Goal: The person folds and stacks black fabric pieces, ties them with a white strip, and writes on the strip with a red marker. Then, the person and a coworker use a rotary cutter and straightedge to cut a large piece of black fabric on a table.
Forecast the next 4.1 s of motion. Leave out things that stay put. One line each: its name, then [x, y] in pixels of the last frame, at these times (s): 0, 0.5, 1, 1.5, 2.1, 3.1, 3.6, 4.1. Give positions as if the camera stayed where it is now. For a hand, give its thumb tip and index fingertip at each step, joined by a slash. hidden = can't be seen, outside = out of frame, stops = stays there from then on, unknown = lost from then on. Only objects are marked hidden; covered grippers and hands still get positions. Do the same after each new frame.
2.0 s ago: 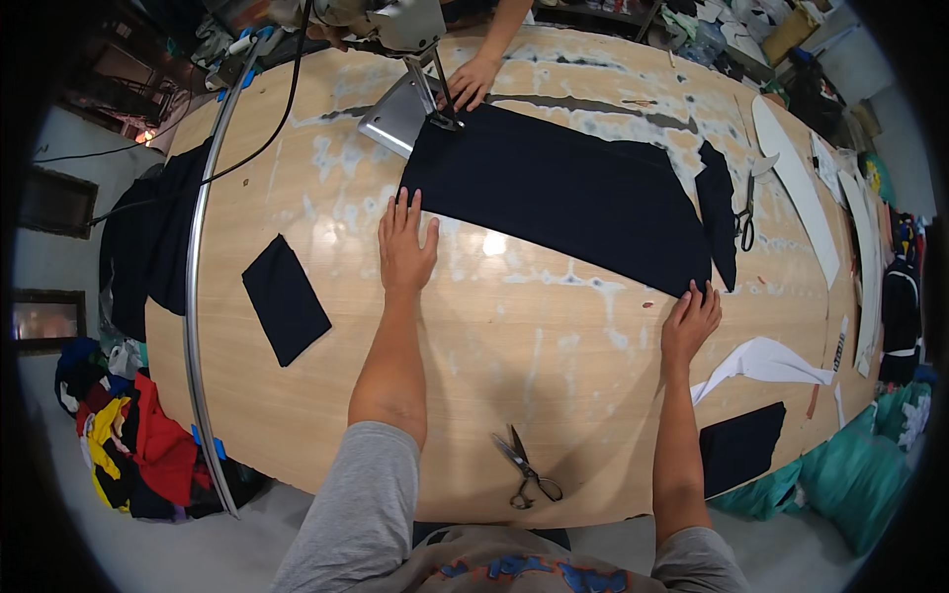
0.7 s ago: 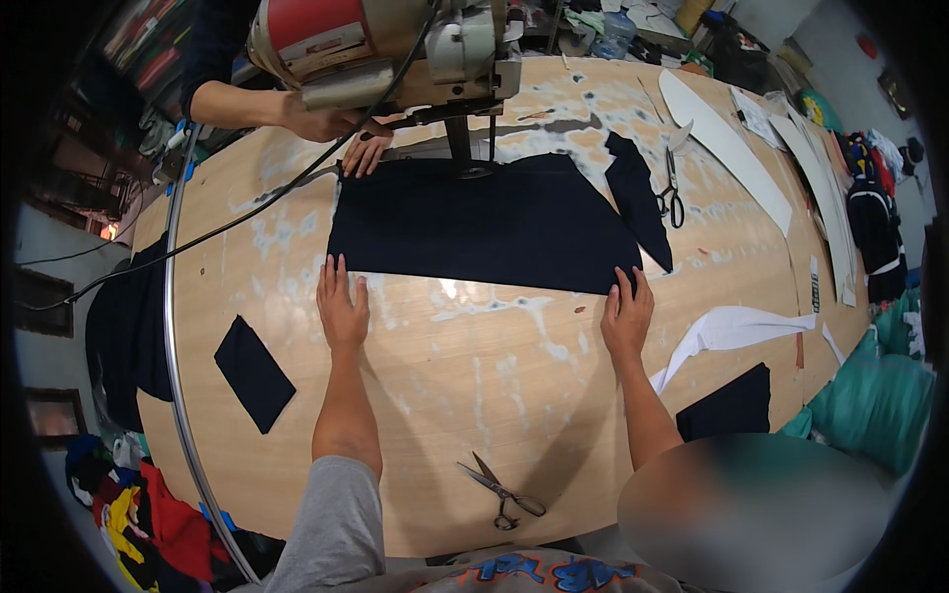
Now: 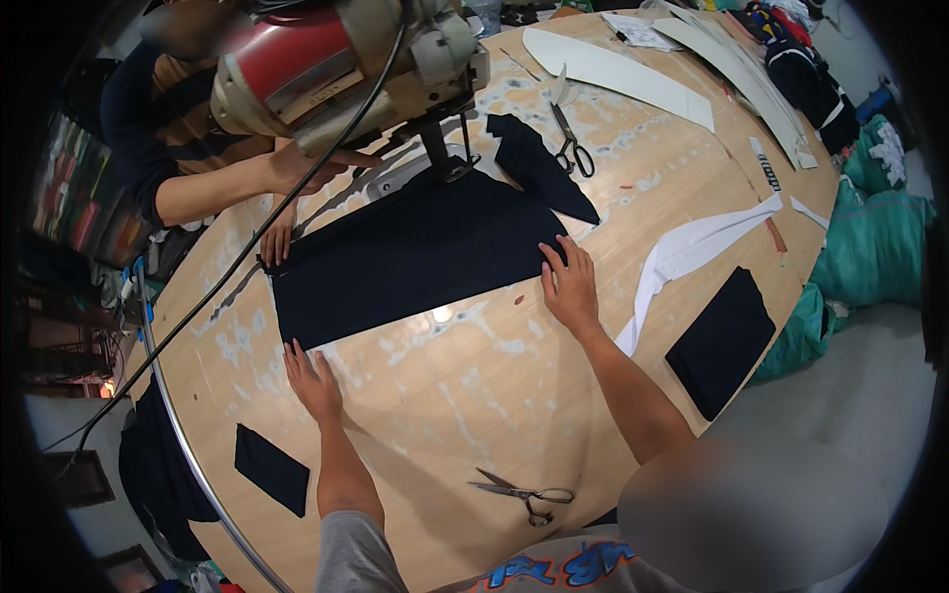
irregular black fabric scraps: [540, 168] [540, 168] [544, 185] [628, 239] [627, 259] [569, 504] [574, 588] [690, 533]
small rectangular black fabric piece: [271, 468] [271, 468] [271, 468] [281, 481] [364, 520] [382, 538] [438, 574] [691, 573]
left hand: [318, 354]/[297, 341] [311, 361]/[296, 350] [304, 398]/[287, 396] [320, 475]/[297, 472] [421, 520]/[388, 515] [413, 544]/[379, 553] [426, 574]/[410, 551] [674, 548]/[667, 522]
right hand: [549, 267]/[547, 245] [556, 264]/[553, 242] [581, 242]/[583, 232] [645, 225]/[652, 213] [579, 287]/[583, 258] [610, 489]/[607, 468] [595, 585]/[581, 568] [720, 531]/[724, 518]

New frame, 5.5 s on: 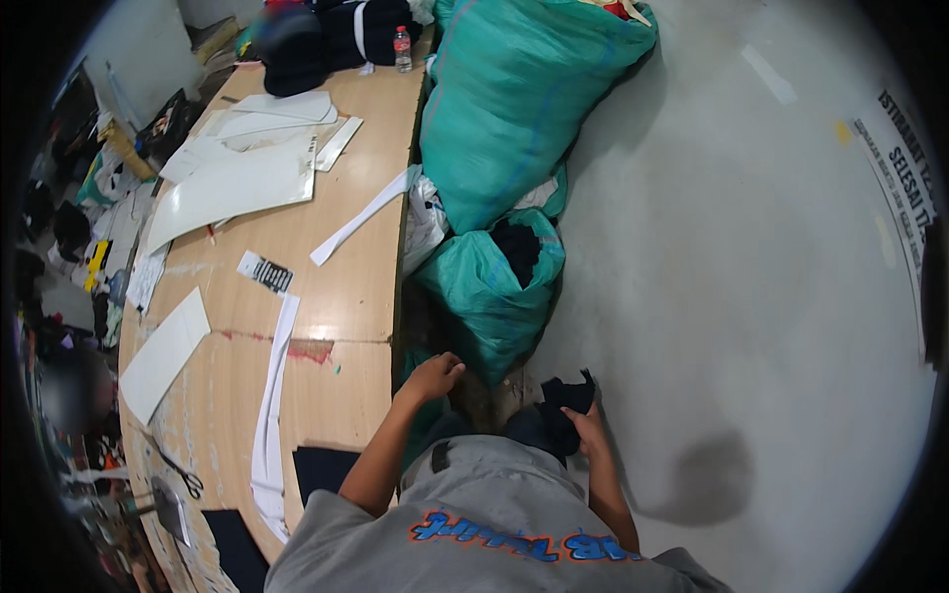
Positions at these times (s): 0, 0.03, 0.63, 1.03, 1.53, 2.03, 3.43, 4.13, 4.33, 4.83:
black sleeve-shaped fabric panel: [237, 549] [237, 549] [237, 549] [237, 549] [237, 549] [237, 549] [256, 550] [253, 537] [251, 550] [331, 506]
irregular black fabric scraps: [565, 411] [566, 414] [548, 219] [521, 234] hidden hidden hidden hidden hidden hidden
folded black fabric stack: [326, 474] [326, 474] [326, 474] [326, 474] [344, 486] [350, 482] [345, 509] stops
left hand: [462, 368]/[457, 364] [457, 364]/[452, 361] [398, 390]/[403, 385] [358, 475]/[356, 471] [352, 533]/[338, 544] [328, 533]/[327, 539] [252, 592]/outside [248, 556]/[253, 554] [243, 562]/[243, 558] [339, 541]/[335, 527]
right hand: [562, 407]/[573, 391] [563, 405]/[572, 390] [553, 215]/[559, 212] [506, 276]/[501, 263] [351, 361]/[338, 361] [310, 415]/[312, 409] [314, 494]/[298, 488] [316, 495]/[300, 491] [298, 496]/[286, 490] [323, 510]/[316, 493]

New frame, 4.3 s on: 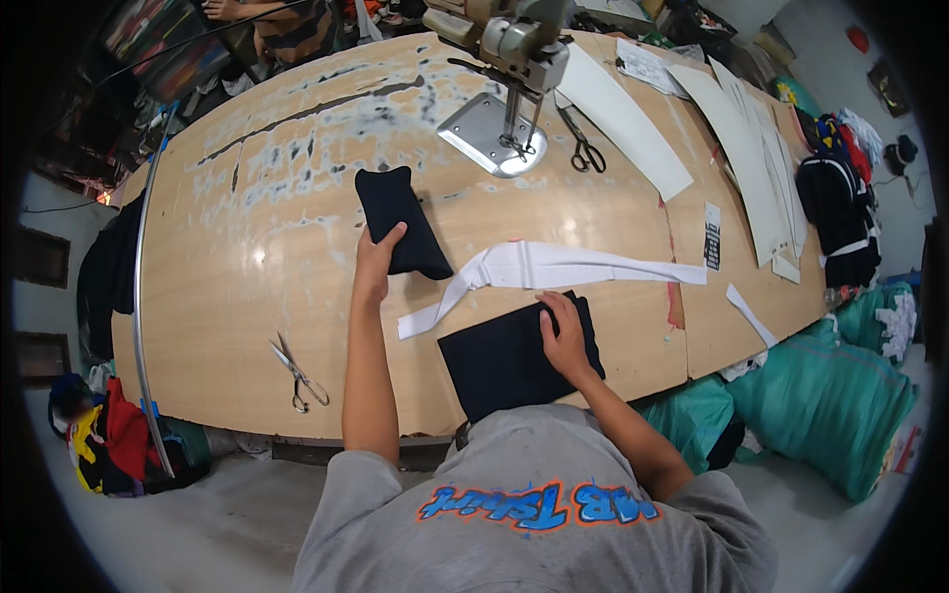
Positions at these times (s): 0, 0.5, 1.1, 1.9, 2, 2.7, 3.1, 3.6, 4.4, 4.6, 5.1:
black sleeve-shaped fabric panel: [402, 222] [536, 356] stops
long white fabric strip: [541, 267] [541, 267] [541, 267] [541, 267] [541, 267] [562, 274] [620, 269] [639, 336] [657, 296] [658, 290] [659, 300]
left hand: [404, 225]/[397, 217] [523, 384]/[510, 360] [514, 333]/[492, 309] [464, 341]/[446, 331] [451, 338]/[436, 328] [394, 316]/[383, 313] [380, 234]/[380, 240] [489, 161]/[489, 172] [572, 142]/[569, 143] [574, 160]/[561, 154] [453, 369]/[424, 359]
right hand: [544, 316]/[544, 297] [563, 365]/[559, 341] [538, 412]/[531, 410] [607, 341]/[605, 331] [635, 311]/[633, 300] [684, 282]/[687, 274] [722, 312]/[724, 305] [679, 438]/[678, 443] [628, 427]/[624, 425] [616, 419]/[616, 410] [623, 415]/[625, 410]

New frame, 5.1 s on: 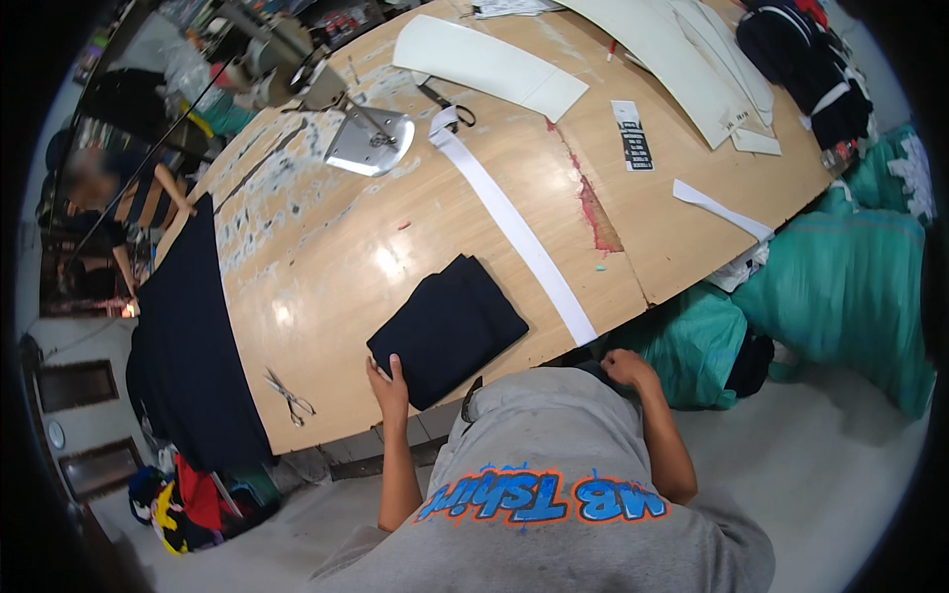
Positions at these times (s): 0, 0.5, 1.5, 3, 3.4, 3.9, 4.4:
black sleeve-shaped fabric panel: [449, 326] [441, 327] [487, 307] [523, 267] stops
folded black fabric stack: [446, 332] [444, 328] [489, 309] [520, 271] stops
long white fabric strip: [516, 231] [516, 231] [516, 231] [493, 192] [507, 203] [481, 205] [474, 233]
left hand: [391, 357]/[373, 354] [405, 349]/[404, 356] [447, 350]/[422, 318] [526, 238]/[506, 216] [525, 261]/[506, 238] [487, 215]/[477, 216] [465, 187]/[479, 187]
right hand: [599, 362]/[606, 356] [474, 314]/[510, 282] [543, 323]/[541, 291] [572, 354]/[568, 361] [583, 349]/[590, 344] [604, 394]/[603, 384] [581, 396]/[585, 391]

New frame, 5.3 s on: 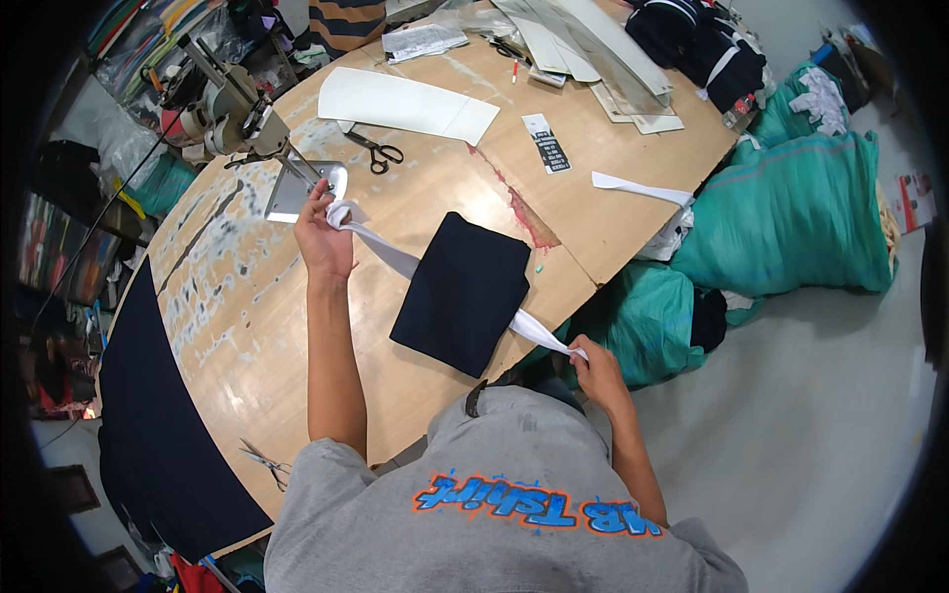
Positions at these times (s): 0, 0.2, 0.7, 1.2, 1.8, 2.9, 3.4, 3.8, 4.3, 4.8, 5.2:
black sleeve-shaped fabric panel: [463, 292] [463, 292] [463, 292] [463, 292] [454, 291] [434, 248] [460, 316] [468, 317] [473, 316] [483, 320] [471, 318]
folded black fabric stack: [461, 295] [461, 295] [461, 295] [461, 295] [454, 291] [435, 248] [461, 316] [469, 317] [474, 316] [483, 320] [471, 318]
long white fabric strip: [393, 256] [394, 247] [440, 276] [446, 285] [447, 289] [444, 243] [472, 306] [475, 313] [479, 315] [477, 314] [459, 319]
left hand: [330, 202]/[323, 179] [372, 206]/[361, 188] [554, 314]/[571, 311] [476, 307]/[460, 294] [383, 259]/[388, 277] [343, 223]/[352, 229] [414, 263]/[427, 276] [445, 266]/[461, 279] [470, 317]/[455, 292] [475, 331]/[447, 299] [449, 332]/[433, 310]
right hand: [576, 354]/[575, 349] [567, 351]/[565, 343] [466, 284]/[461, 276] [486, 306]/[474, 269] [502, 316]/[509, 313] [497, 145]/[510, 182] [489, 303]/[488, 300] [478, 330]/[476, 314] [488, 336]/[488, 321] [490, 320]/[496, 319] [462, 318]/[466, 331]

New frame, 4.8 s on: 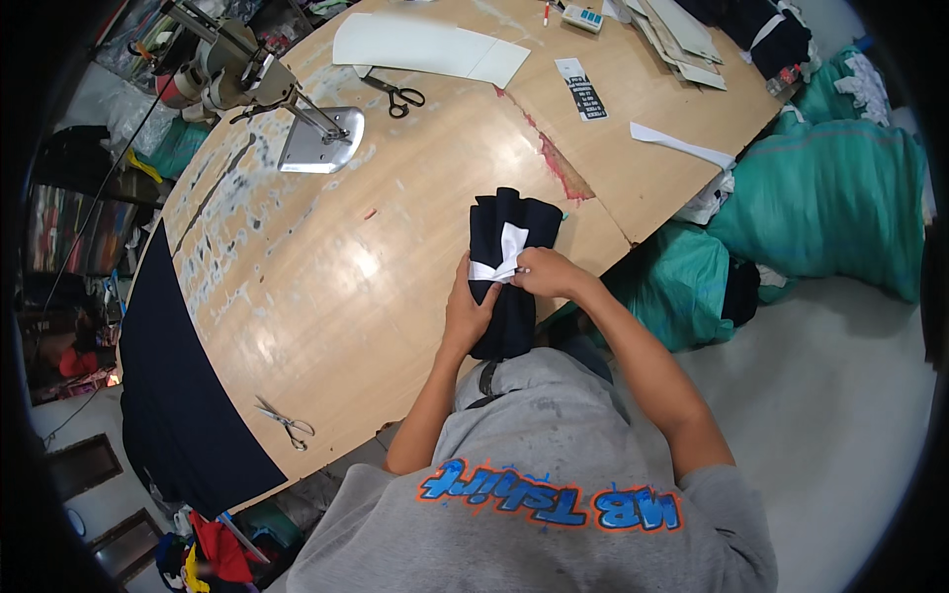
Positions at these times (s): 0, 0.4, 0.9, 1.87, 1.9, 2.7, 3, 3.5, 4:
black sleeve-shaped fabric panel: [507, 273] [494, 272] [491, 270] [480, 278] [478, 278] [468, 292] [466, 290] [474, 295] [479, 286]
folded black fabric stack: [507, 273] [494, 272] [491, 269] [480, 278] [478, 278] [469, 291] [467, 289] [475, 294] [479, 285]
long white fabric strip: [500, 268] [480, 273] [475, 270] [467, 292] [464, 293] [478, 269] [472, 273] [474, 281] [500, 286]
left hand: [497, 287]/[468, 252] [469, 287]/[452, 263] [473, 294]/[463, 286] [483, 319]/[487, 312] [477, 312]/[484, 306] [478, 288]/[479, 263] [462, 301]/[455, 280] [459, 286]/[465, 287] [486, 288]/[479, 282]
right hand: [513, 275]/[520, 274] [483, 273]/[487, 286] [475, 272]/[473, 286] [484, 273]/[486, 254] [484, 274]/[486, 255] [476, 291]/[471, 291] [467, 290]/[475, 301] [499, 280]/[493, 275] [585, 266]/[568, 244]

